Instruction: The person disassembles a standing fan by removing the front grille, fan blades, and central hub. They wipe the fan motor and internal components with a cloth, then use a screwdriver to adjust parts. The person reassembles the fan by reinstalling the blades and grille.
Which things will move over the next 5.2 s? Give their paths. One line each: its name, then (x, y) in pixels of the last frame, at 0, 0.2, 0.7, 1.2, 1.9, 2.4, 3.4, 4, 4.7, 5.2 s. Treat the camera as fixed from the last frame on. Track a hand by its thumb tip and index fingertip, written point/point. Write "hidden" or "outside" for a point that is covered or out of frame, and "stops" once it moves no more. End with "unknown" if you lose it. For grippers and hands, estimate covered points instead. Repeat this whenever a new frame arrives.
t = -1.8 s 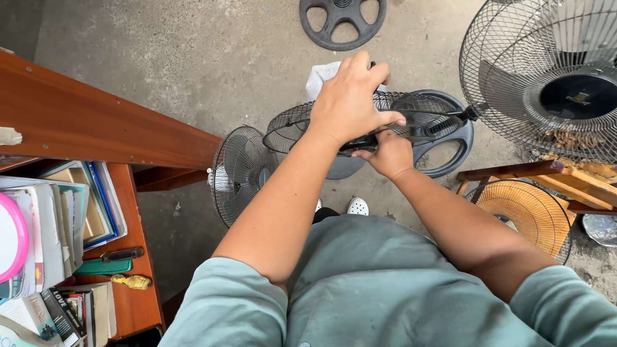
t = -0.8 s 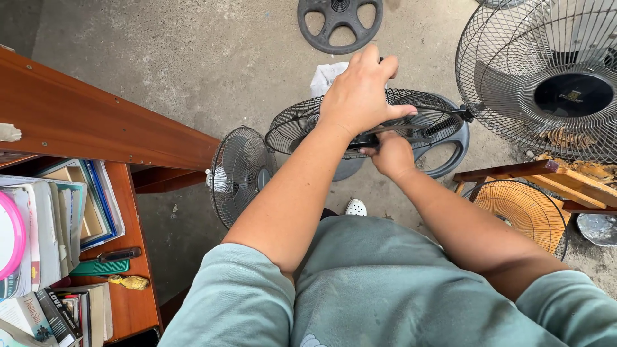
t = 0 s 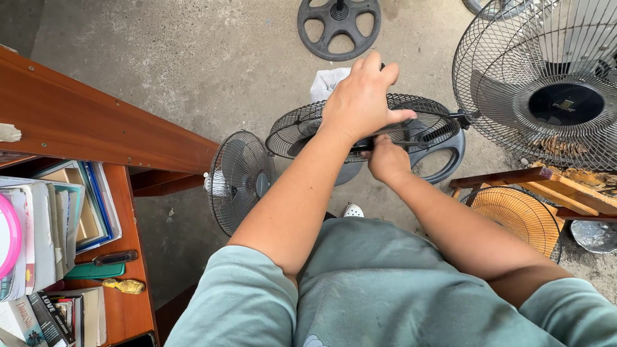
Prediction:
black five-blade fan propeller: (364, 144) (365, 142) (366, 144) (366, 145) (357, 146) (352, 150) (369, 184) (391, 202) (463, 265) (493, 245)
small black blade cap: (383, 67) (389, 66) (386, 67) (387, 68) (374, 72) (382, 79) (357, 141) (371, 190) (422, 257) (465, 230)
left hand: (412, 120)/(390, 81) (415, 120)/(395, 79) (413, 119)/(395, 78) (412, 118)/(392, 77) (408, 117)/(388, 78) (407, 122)/(387, 86) (367, 153)/(365, 128) (387, 206)/(396, 189) (464, 266)/(472, 261) (486, 258)/(497, 256)
right hand: (366, 152)/(376, 139) (363, 152)/(369, 143) (368, 152)/(372, 140) (370, 153)/(377, 137) (362, 133)/(357, 139) (371, 114)/(350, 118) (396, 175)/(370, 167) (414, 203)/(394, 194) (468, 272)/(457, 266) (498, 275)/(487, 270)

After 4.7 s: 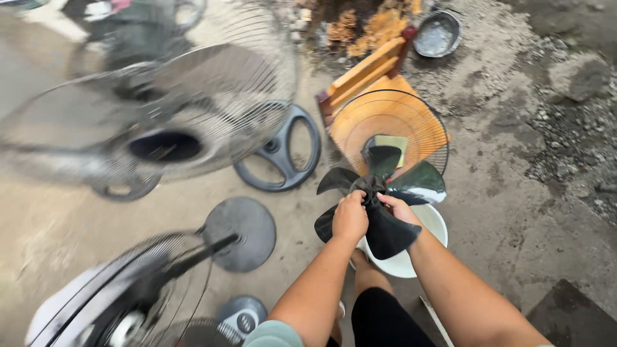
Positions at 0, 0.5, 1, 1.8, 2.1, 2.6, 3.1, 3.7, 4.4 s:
black five-blade fan propeller: (372, 191) (381, 134) (358, 127) stops
small black blade cap: (364, 198) (364, 139) (363, 84) stops
black wire rear fan grille: (121, 308) (121, 308) (121, 308) (99, 308) stops
left hand: (362, 207)/(363, 195) (376, 167)/(382, 152) (279, 228)/(279, 206) outside/(37, 319) outside/(38, 322) (38, 346)/(40, 315) stops
right hand: (379, 193)/(368, 200) (410, 147)/(403, 152) (360, 160)/(356, 160) (152, 254)/(161, 252) (149, 263)/(160, 264) (141, 264)/(153, 260) (143, 265)/(155, 262) (143, 275)/(162, 262) (133, 266)/(143, 271)

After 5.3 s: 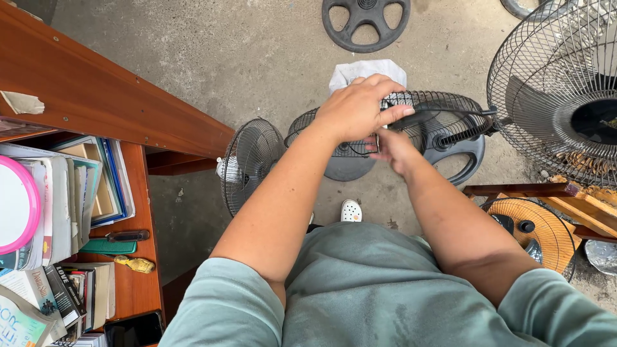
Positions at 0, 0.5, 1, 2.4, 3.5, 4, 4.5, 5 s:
white plastic lock nut: hidden hidden hidden (378, 130) (381, 129) (378, 132) (376, 141) (396, 174)
right hand: (374, 127)/(369, 130) (372, 128)/(367, 135) (367, 132)/(378, 140) (382, 123)/(367, 132) (374, 130)/(373, 128) (367, 138)/(384, 135) (366, 148)/(379, 144) (398, 184)/(393, 167)

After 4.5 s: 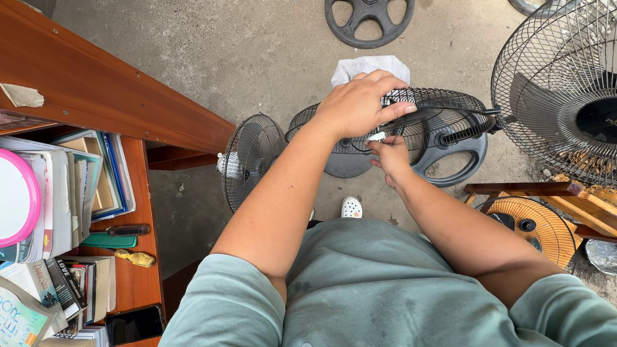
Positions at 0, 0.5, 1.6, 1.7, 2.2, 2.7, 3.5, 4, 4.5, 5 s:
white plastic lock nut: (377, 137) (397, 170) (352, 213) (345, 218) (352, 222) (346, 226) (329, 223) (332, 231) (325, 250) (323, 240)
black wire rear fan grille: (386, 118) (387, 118) (378, 154) stops
left hand: (412, 111)/(402, 88) (414, 110)/(407, 86) (330, 242)/(344, 223) (329, 244)/(343, 227) (325, 243)/(343, 230) (335, 276)/(336, 241) (300, 215)/(325, 200) (323, 251)/(329, 236) (319, 243)/(317, 222) (305, 236)/(309, 219)
right hand: (367, 144)/(380, 140) (399, 180)/(394, 163) (359, 230)/(353, 187) (353, 234)/(346, 191) (358, 241)/(352, 196) (346, 243)/(352, 198) (322, 248)/(337, 212) (331, 247)/(348, 222) (318, 258)/(331, 239) (320, 249)/(330, 220)

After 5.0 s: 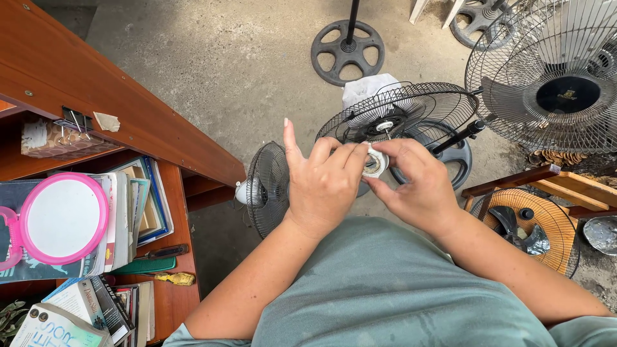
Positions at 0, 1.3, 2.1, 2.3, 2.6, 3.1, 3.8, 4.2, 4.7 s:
white plastic lock nut: (373, 162) (386, 154) (373, 158) (367, 158) (368, 160) (398, 158) (481, 183) (527, 210) (503, 201)
left hand: (360, 159)/(362, 144) (381, 172)/(385, 161) (362, 180)/(368, 170) (357, 176)/(360, 167) (358, 172)/(361, 167) (394, 177)/(403, 149) (456, 176)/(466, 148) (497, 202)/(503, 185) (535, 206)/(542, 198)
right hand: (369, 178)/(376, 145) (384, 177)/(392, 137) (364, 180)/(374, 144) (368, 176)/(372, 147) (374, 168)/(375, 146) (412, 160)/(416, 142) (487, 182)/(487, 173) (536, 215)/(537, 209) (532, 204)/(535, 202)

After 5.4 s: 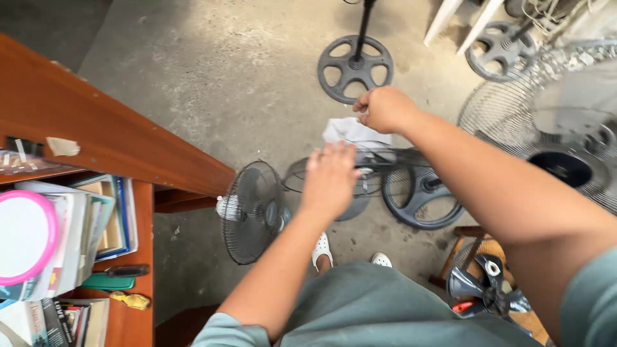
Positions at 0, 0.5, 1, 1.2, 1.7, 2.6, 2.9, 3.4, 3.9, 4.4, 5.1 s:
light grey cloth: (355, 134) (357, 125) (366, 109) (365, 110) (191, 242) (293, 235) (338, 211) (300, 185) (290, 178) stops
black wire rear fan grille: (364, 169) (364, 169) (364, 169) (364, 169) (365, 184) (358, 165) (360, 167) (363, 165) (353, 162) (354, 162) (360, 159)
left hand: (358, 172)/(350, 145) (351, 168)/(353, 140) (345, 120)/(341, 93) (307, 83)/(311, 60) (178, 232)/(176, 203) (269, 231)/(274, 218) (321, 202)/(311, 171) (336, 161)/(339, 146) (340, 156)/(340, 146) (339, 154)/(339, 147) (331, 140)/(331, 138)
right hand: (366, 124)/(363, 110) (369, 123)/(367, 114) (382, 103)/(386, 90) (402, 114)/(409, 102) (403, 181)/(403, 144) (416, 151)/(402, 136) (415, 155)/(402, 142) (366, 123)/(357, 114) (373, 140)/(348, 132) (371, 141)/(348, 132) (383, 158)/(381, 132)

